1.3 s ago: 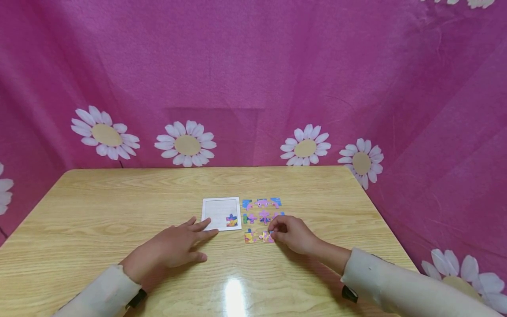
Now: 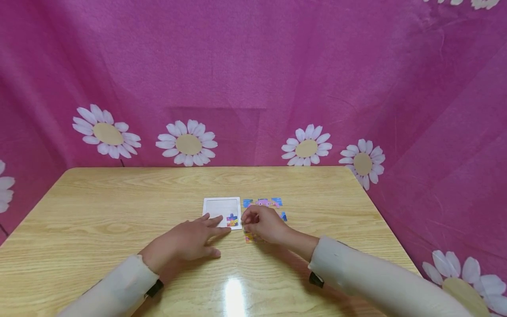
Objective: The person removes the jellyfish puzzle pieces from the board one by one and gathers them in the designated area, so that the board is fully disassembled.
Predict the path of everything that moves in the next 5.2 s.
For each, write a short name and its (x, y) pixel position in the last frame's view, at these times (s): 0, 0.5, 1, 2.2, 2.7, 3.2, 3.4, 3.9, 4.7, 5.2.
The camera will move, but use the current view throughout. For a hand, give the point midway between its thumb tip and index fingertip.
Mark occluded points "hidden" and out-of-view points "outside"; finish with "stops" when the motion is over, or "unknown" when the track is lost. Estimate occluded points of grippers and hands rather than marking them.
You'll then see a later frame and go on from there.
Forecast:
blue and orange jigsaw corner piece: (232, 221) (232, 221) (232, 221) (231, 220) (232, 219) (238, 218) (243, 217) (261, 220) (283, 231) (286, 234)
right hand: (247, 223) (238, 219) (236, 217) (234, 216) (236, 212) (242, 210) (246, 210) (261, 213) (285, 222) (287, 226)

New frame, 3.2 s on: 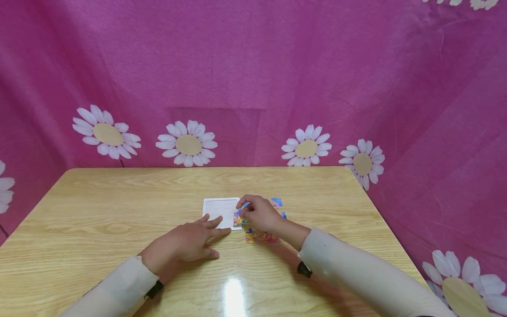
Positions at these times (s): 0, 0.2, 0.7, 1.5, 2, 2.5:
blue and orange jigsaw corner piece: (238, 218) (243, 217) (261, 220) (283, 231) (286, 234) (286, 235)
right hand: (242, 210) (247, 210) (261, 213) (285, 222) (287, 226) (287, 226)

